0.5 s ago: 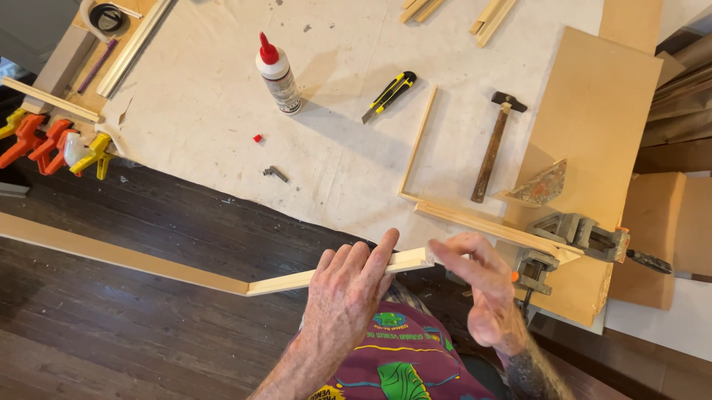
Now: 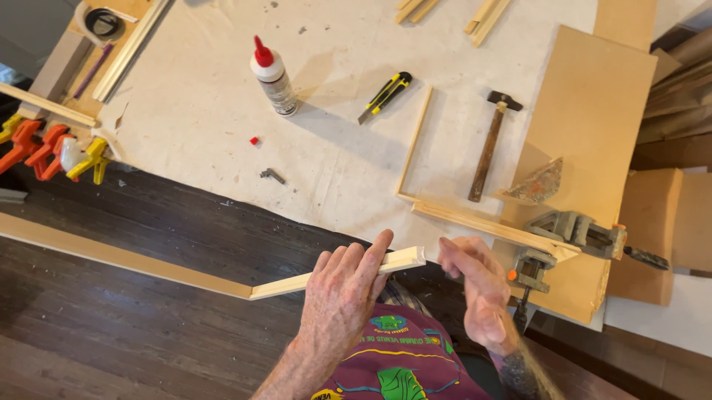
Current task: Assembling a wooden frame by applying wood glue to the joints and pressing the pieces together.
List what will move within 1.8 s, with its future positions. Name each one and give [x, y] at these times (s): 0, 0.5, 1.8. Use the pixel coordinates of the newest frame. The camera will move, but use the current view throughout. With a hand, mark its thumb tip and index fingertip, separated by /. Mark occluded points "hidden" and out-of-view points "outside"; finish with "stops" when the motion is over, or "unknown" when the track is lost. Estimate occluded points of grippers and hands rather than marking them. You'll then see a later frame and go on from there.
L-shaped light wooden frame piece: [253, 293] [259, 291] [252, 268]
left hand: [387, 267]/[386, 233] [396, 268]/[397, 238] [360, 299]/[379, 270]
right hand: [491, 310]/[444, 248] [483, 328]/[437, 258] [410, 268]/[426, 258]

